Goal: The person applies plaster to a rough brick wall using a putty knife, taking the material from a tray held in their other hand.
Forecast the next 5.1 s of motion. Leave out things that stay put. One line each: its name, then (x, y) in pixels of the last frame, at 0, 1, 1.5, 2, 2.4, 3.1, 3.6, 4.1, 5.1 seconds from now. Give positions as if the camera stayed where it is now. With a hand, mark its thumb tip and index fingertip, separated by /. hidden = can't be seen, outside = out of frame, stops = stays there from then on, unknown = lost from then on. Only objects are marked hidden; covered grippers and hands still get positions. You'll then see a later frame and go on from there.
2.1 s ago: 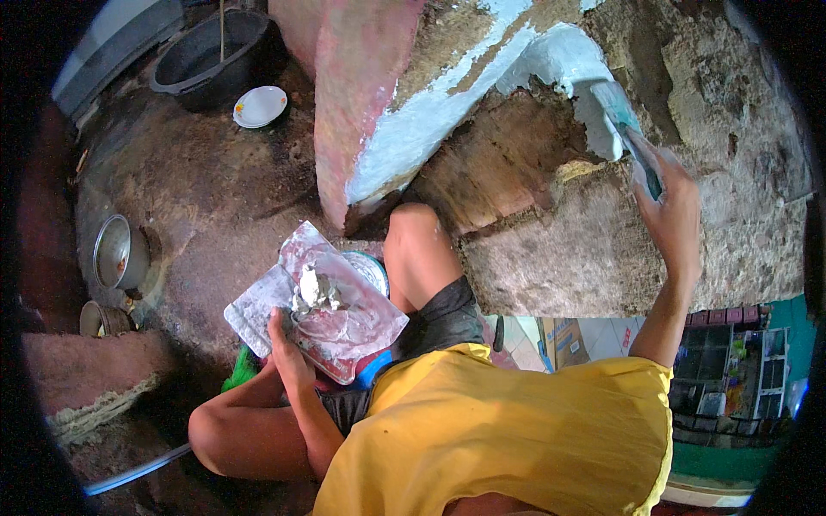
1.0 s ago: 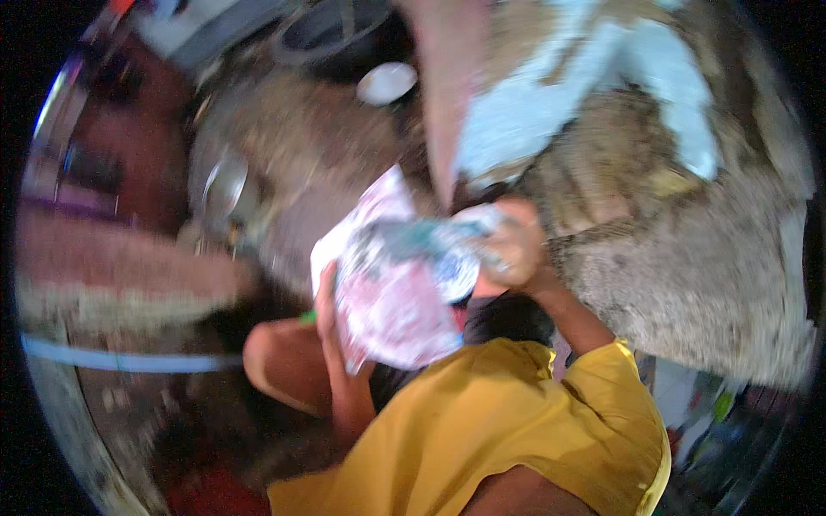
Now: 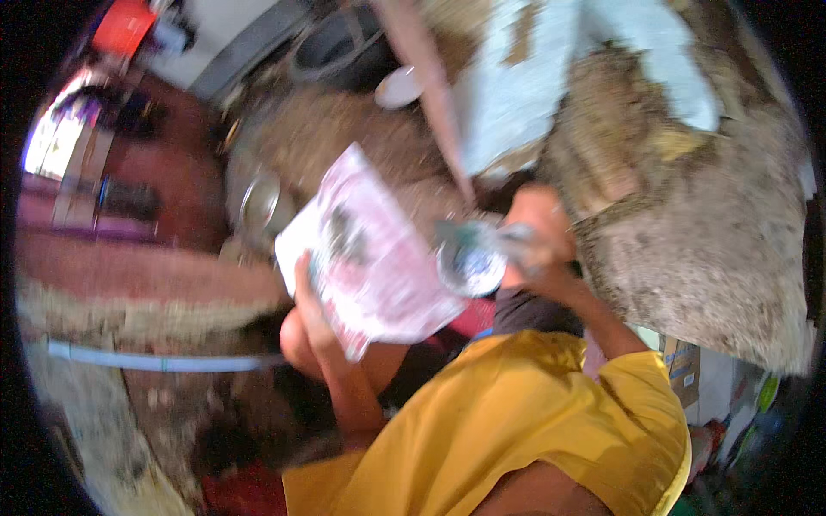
teal-handled putty knife: (484, 239) (471, 268) (457, 301) (423, 325) (661, 210) (678, 119) (671, 104) (685, 94) (699, 102)
red plaster-smeared tray with flat scraper: (364, 258) (368, 326) (368, 327) (370, 309) (317, 274) (341, 268) (334, 271) stops
left hand: (306, 256)/(333, 240) (350, 288)/(360, 261) (361, 281)/(367, 258) (329, 274)/(339, 265) (277, 264)/(296, 256) (277, 271)/(285, 256) (274, 278)/(280, 262) stops
right hand: (518, 258)/(503, 245) (493, 251)/(470, 228) (470, 286)/(466, 279) (459, 318)/(435, 305) (660, 284)/(655, 222) (682, 201)/(680, 145) (684, 189)/(675, 129) (708, 186)/(690, 123) (717, 190)/(707, 129)

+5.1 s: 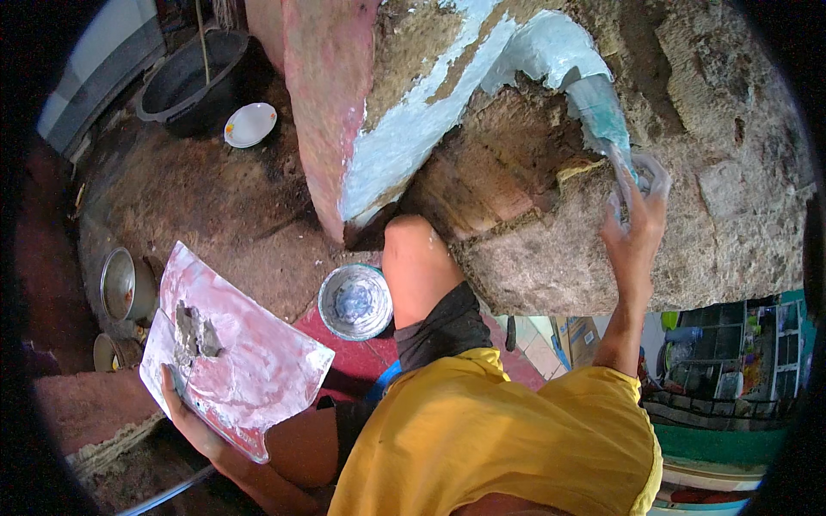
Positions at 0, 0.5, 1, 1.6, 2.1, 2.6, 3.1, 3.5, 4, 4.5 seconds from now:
teal-handled putty knife: (610, 133) (594, 117) (594, 116) (594, 108) (605, 92) (594, 105) (616, 91) (487, 230) (359, 284) (344, 262)
red plaster-smeared tray with flat scraper: (226, 351) (232, 344) (240, 349) (237, 346) (237, 346) (236, 348) (236, 343) (254, 347) (243, 357) (250, 367)
left hand: (168, 382)/(166, 357) (173, 372)/(180, 346) (171, 371)/(192, 346) (172, 371)/(192, 346) (171, 372)/(191, 345) (171, 373)/(192, 346) (171, 374)/(189, 345) (182, 354)/(200, 328) (176, 362)/(191, 330) (182, 365)/(197, 335)
right hand: (622, 200)/(619, 156) (616, 185)/(608, 140) (623, 186)/(610, 139) (630, 180)/(612, 131) (648, 165)/(628, 115) (631, 168)/(620, 126) (644, 160)/(637, 117) (509, 261)/(488, 229) (420, 283)/(376, 288) (410, 266)/(364, 271)

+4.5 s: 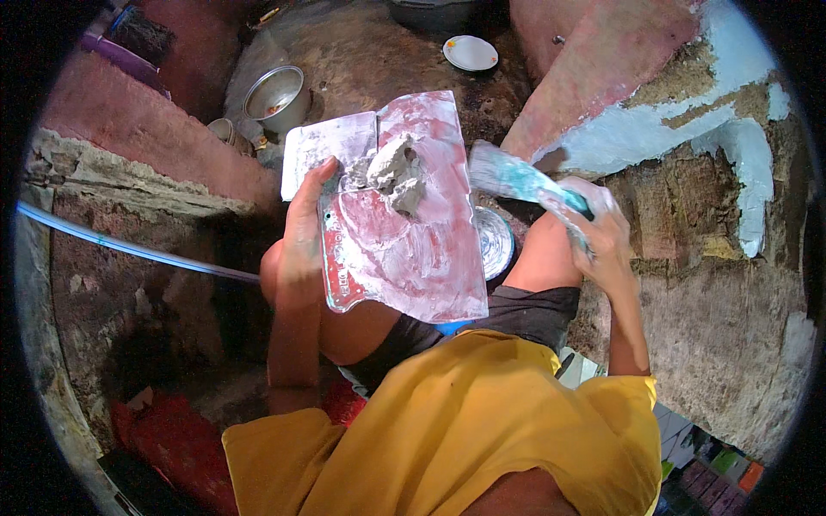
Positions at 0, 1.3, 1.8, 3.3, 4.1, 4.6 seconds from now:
teal-handled putty knife: (532, 184) (565, 211) (527, 229) (757, 236) (759, 222) (755, 227)
red plaster-smeared tray with flat scraper: (394, 206) (392, 185) (380, 165) (409, 215) (405, 228) (403, 229)
left hand: (334, 161)/(365, 151) (324, 160)/(353, 149) (328, 169)/(355, 161) (334, 174)/(351, 181) (307, 193)/(315, 191) (307, 203)/(322, 196)
right hand: (575, 225)/(547, 199) (573, 247)/(576, 210) (552, 266)/(544, 236) (753, 311)/(760, 267) (765, 301)/(764, 243) (757, 303)/(758, 249)

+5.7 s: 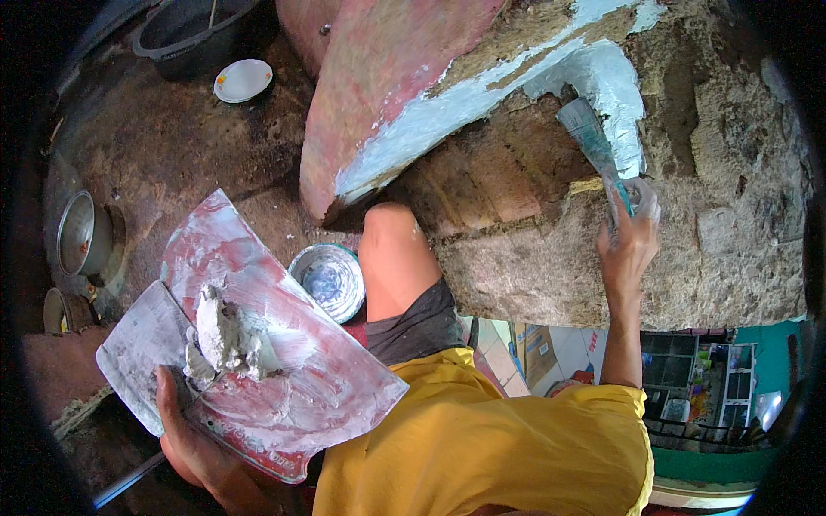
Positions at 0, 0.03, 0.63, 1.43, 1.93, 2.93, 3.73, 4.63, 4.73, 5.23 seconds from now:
teal-handled putty knife: (600, 155) (599, 155) (593, 156) (608, 146) (604, 151) (598, 150) (591, 157) (606, 150) (604, 142) (585, 179)
right hand: (614, 226)/(610, 181) (613, 226)/(610, 181) (608, 222)/(605, 181) (615, 214)/(616, 174) (612, 217)/(615, 179) (607, 212)/(611, 176) (604, 220)/(604, 184) (624, 221)/(621, 178) (621, 220)/(619, 174) (592, 230)/(604, 187)

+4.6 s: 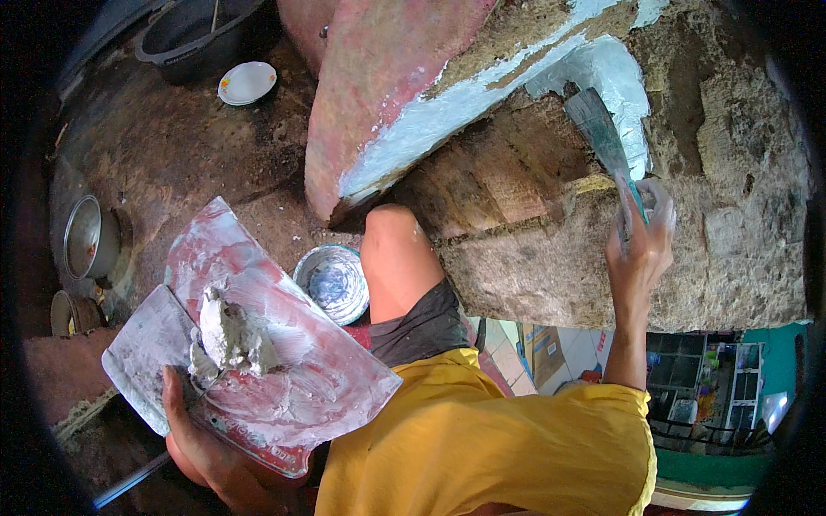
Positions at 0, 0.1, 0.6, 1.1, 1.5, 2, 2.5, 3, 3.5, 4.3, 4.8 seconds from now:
teal-handled putty knife: (610, 150) (609, 141) (589, 180) (587, 151) (581, 135) (586, 138) (589, 131) (591, 129) (604, 139) (614, 123) (626, 121)
right hand: (630, 222)/(626, 178) (627, 221)/(625, 173) (597, 232)/(609, 187) (597, 210)/(602, 167) (595, 193)/(599, 158) (602, 195)/(605, 161) (603, 192)/(607, 154) (605, 183)/(608, 149) (617, 202)/(622, 159) (625, 184)/(632, 150) (631, 182)/(641, 147)

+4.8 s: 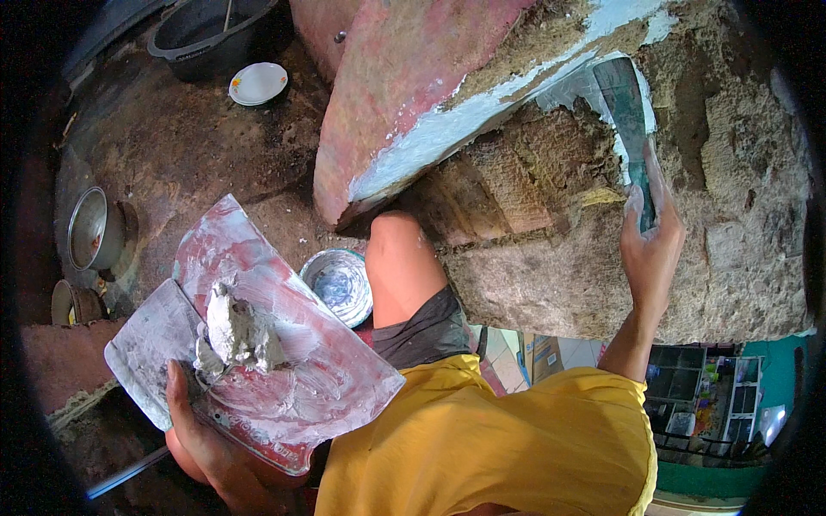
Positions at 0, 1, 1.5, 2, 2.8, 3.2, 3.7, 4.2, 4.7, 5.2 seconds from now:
teal-handled putty knife: (632, 135) (642, 166) (620, 162) (622, 143) (630, 177) (627, 168) (636, 161) (646, 179) (640, 176) (642, 171)
red plaster-smeared tray with flat scraper: (250, 341) (248, 337) (245, 338) (241, 335) (229, 335) (229, 335) (230, 330) (230, 333) (230, 333) hidden
left hand: (163, 369)/(184, 355) (160, 365)/(182, 346) (164, 360)/(188, 347) (157, 350)/(186, 336) (154, 357)/(171, 328) (155, 360)/(174, 327) stops
right hand: (636, 196)/(646, 162) (649, 224)/(657, 182) (632, 221)/(639, 182) (631, 202)/(640, 171) (636, 238)/(648, 205) (632, 234)/(646, 200) (637, 230)/(653, 195) (641, 246)/(660, 213) (645, 241)/(658, 211) (647, 232)/(661, 200)

